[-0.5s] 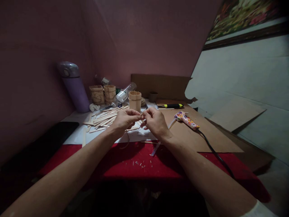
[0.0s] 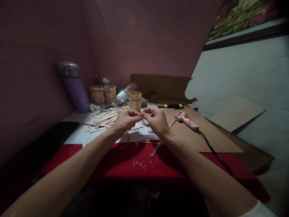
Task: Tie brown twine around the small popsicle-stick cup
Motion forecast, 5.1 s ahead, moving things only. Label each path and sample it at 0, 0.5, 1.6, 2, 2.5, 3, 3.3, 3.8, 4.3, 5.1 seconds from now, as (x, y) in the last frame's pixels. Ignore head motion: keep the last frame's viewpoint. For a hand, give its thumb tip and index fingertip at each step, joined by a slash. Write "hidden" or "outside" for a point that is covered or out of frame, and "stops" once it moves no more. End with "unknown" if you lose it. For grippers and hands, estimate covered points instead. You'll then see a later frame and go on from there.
left hand: (145, 117)/(140, 118) (142, 114)/(139, 116) (143, 113)/(140, 116) (143, 114)/(139, 116) (142, 113)/(139, 115) (140, 112)/(137, 114) (138, 110)/(135, 114) (141, 114)/(139, 116) stops

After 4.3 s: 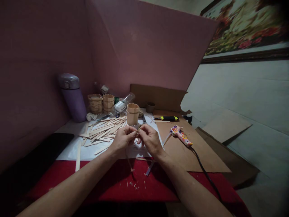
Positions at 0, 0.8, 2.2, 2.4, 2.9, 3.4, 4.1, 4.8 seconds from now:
left hand: (141, 132)/(137, 134) (140, 133)/(138, 133) (140, 131)/(137, 136) (140, 130)/(137, 133) (139, 130)/(138, 133) (136, 127)/(132, 131) (135, 127)/(131, 131) (138, 130)/(134, 133)

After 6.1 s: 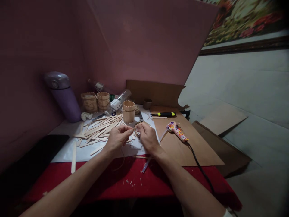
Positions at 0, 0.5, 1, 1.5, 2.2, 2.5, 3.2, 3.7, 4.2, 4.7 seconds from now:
left hand: (136, 129)/(132, 132) (135, 130)/(132, 133) (135, 132)/(133, 134) (136, 130)/(134, 134) (135, 128)/(131, 132) (133, 126)/(129, 130) (134, 126)/(130, 130) (133, 128)/(131, 132) (134, 132)/(134, 133) (136, 130)/(134, 138)
right hand: (139, 125)/(136, 130) (136, 127)/(135, 130) (137, 130)/(134, 131) (135, 130)/(134, 132) (137, 128)/(135, 130) (134, 129)/(135, 131) (135, 130)/(133, 134) (135, 132)/(133, 136) (140, 133)/(137, 136) (139, 135)/(136, 137)

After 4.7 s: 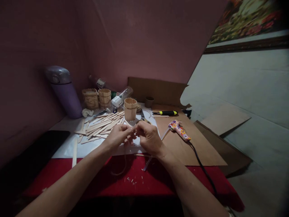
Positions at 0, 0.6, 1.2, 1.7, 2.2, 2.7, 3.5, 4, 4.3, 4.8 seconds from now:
brown twine: (125, 151) (127, 149) (129, 148) (128, 149) (129, 149) (129, 150) (131, 146) stops
left hand: (138, 127)/(135, 136) (134, 128)/(132, 132) (137, 128)/(135, 131) (137, 129)/(134, 131) (139, 131)/(136, 132) (140, 131)/(136, 134) (136, 126)/(133, 128) stops
right hand: (141, 133)/(138, 135) (140, 132)/(136, 134) (140, 131)/(138, 133) (140, 132)/(135, 134) (139, 128)/(138, 131) (137, 123)/(136, 127) (136, 126)/(137, 129) (137, 122)/(136, 126) (134, 125)/(135, 129) (135, 131)/(133, 133)

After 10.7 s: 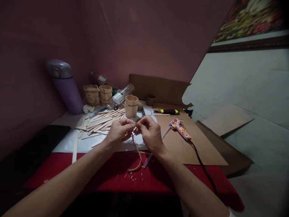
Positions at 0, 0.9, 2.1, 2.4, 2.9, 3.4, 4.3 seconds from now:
right hand: (138, 123)/(139, 126) (137, 122)/(141, 126) (139, 122)/(139, 125) (139, 123)/(140, 127) (138, 120)/(140, 119) (139, 123)/(137, 125) (139, 124)/(137, 126)

